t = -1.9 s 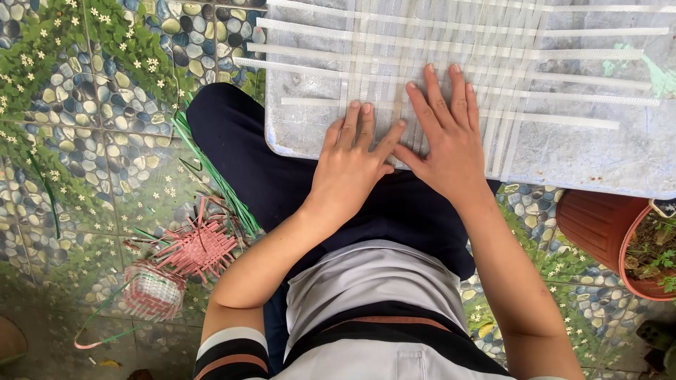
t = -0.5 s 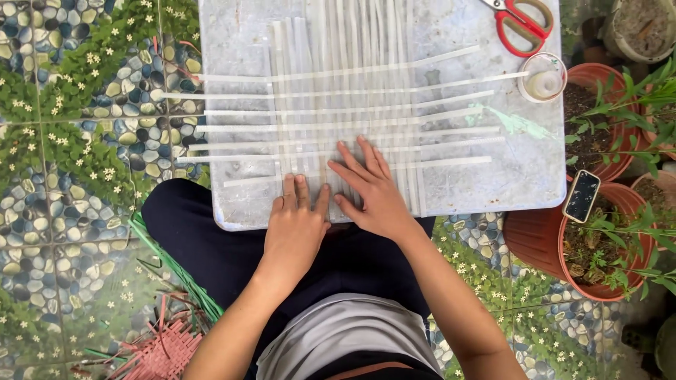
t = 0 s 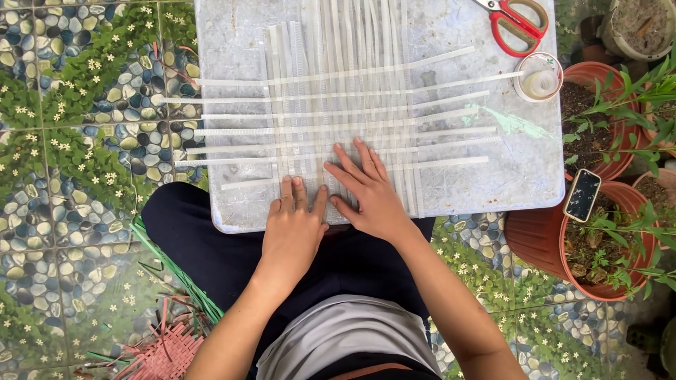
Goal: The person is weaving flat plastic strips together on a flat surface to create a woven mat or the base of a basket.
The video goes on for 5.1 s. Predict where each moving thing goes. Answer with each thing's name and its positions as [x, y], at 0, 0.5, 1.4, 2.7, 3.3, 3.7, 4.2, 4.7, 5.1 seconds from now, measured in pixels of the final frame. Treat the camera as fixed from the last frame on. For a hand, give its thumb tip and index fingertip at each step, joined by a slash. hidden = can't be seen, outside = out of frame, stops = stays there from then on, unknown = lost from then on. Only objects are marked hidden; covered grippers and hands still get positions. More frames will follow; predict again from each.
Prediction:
left hand: [323, 226]/[323, 187] [324, 226]/[324, 187] [323, 225]/[323, 186] [324, 224]/[324, 186] [329, 178]/[311, 151] [364, 168]/[353, 122] [364, 169]/[353, 122] [362, 165]/[355, 124] [351, 132]/[335, 98]
right hand: [332, 198]/[325, 166] [334, 195]/[326, 167] [334, 198]/[325, 166] [334, 197]/[326, 167] [466, 122]/[448, 108] [438, 110]/[430, 100] [412, 121]/[415, 99] [385, 144]/[378, 128] [375, 100]/[405, 55]

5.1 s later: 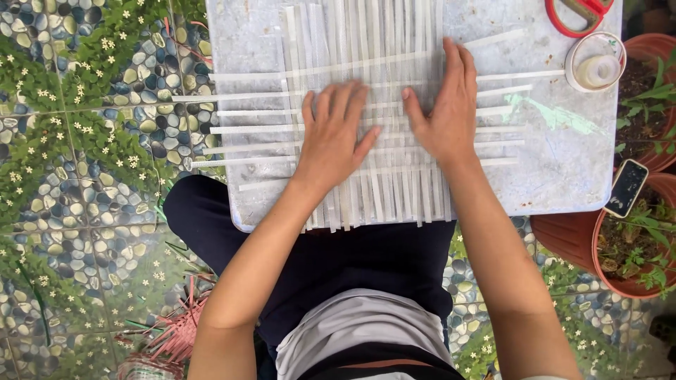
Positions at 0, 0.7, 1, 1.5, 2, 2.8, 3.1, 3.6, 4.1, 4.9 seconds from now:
left hand: [379, 127]/[363, 87] [367, 119]/[334, 73] stops
right hand: [407, 91]/[447, 41] [408, 86]/[472, 49] [409, 87]/[476, 48] [408, 86]/[470, 47] [408, 88]/[464, 45] [407, 86]/[460, 42] [406, 86]/[458, 43] [407, 84]/[456, 43] stops

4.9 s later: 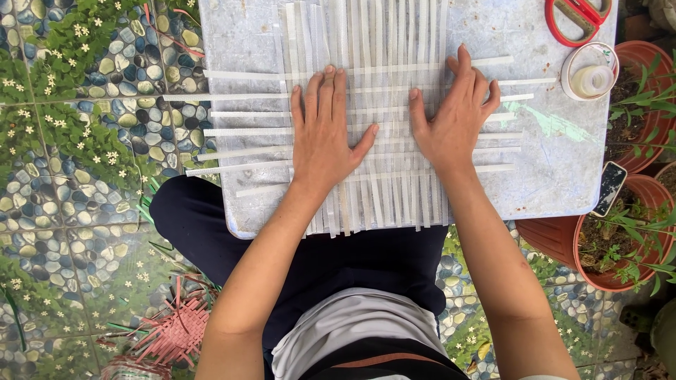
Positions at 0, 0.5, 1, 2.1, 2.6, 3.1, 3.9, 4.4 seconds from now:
left hand: [377, 125]/[338, 72] [377, 124]/[340, 73] [376, 124]/[338, 72] [377, 121]/[340, 72] [376, 123]/[338, 72] [377, 123]/[339, 71] [378, 122]/[339, 69] [372, 81]/[340, 51]
right hand: [415, 89]/[463, 48] [417, 89]/[460, 50] [417, 91]/[462, 49] [419, 85]/[456, 56] [419, 87]/[463, 51] [417, 91]/[457, 52] [399, 68]/[431, 32] [401, 63]/[429, 33]

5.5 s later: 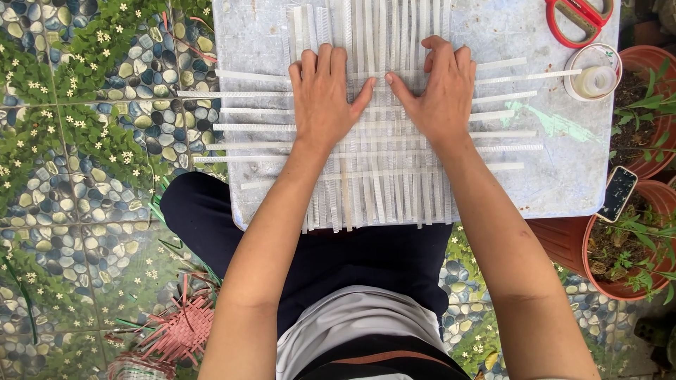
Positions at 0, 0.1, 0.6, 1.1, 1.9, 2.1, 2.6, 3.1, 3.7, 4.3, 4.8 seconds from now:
left hand: [370, 76]/[343, 63] [370, 76]/[343, 63] [369, 73]/[342, 60] [366, 71]/[341, 62] [377, 88]/[361, 70] [376, 88]/[361, 76] [376, 89]/[364, 75] [377, 87]/[376, 67] [365, 84]/[372, 72] [373, 86]/[379, 73] [377, 75]/[376, 74]
right hand: [388, 72]/[423, 41] [388, 73]/[422, 43] [387, 74]/[425, 37] [385, 74]/[421, 43] [370, 97]/[404, 49] [370, 96]/[404, 47] [368, 107]/[399, 51] [367, 107]/[398, 50] [366, 124]/[390, 47] [366, 133]/[391, 63] [367, 116]/[395, 88]

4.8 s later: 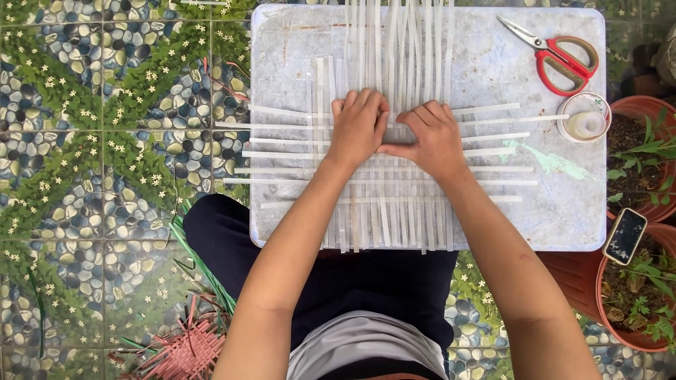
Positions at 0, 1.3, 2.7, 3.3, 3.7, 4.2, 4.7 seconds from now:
right hand: [374, 147]/[399, 125] [375, 151]/[394, 99] [374, 145]/[403, 104] [376, 144]/[407, 118] [371, 142]/[403, 109] [374, 142]/[407, 123] [375, 143]/[406, 127]

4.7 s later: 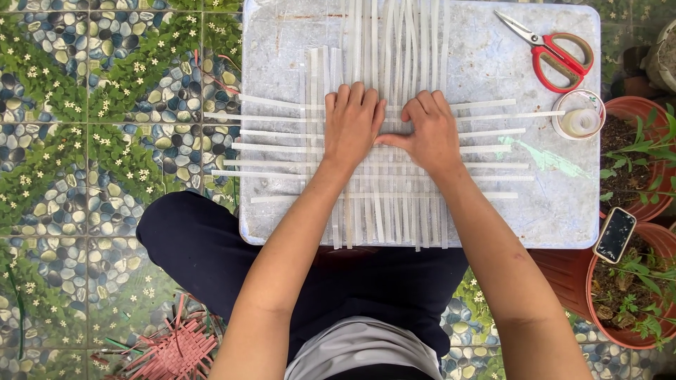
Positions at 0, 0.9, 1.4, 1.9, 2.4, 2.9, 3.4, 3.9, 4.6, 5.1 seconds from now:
left hand: [384, 100]/[371, 109] [376, 99]/[368, 114] [375, 100]/[368, 115] [378, 101]/[369, 113] [374, 131]/[370, 110] [375, 131]/[367, 102] [362, 138]/[368, 110] [359, 137]/[368, 113] [341, 108]/[331, 89] [340, 108]/[329, 96]
right hand: [373, 140]/[406, 123] [369, 141]/[405, 129] [367, 141]/[397, 112] [422, 97]/[407, 103] [418, 119]/[407, 111] [409, 130]/[401, 123] [409, 132]/[401, 126] [408, 134]/[401, 128] [438, 137]/[436, 101] [429, 130]/[438, 97]

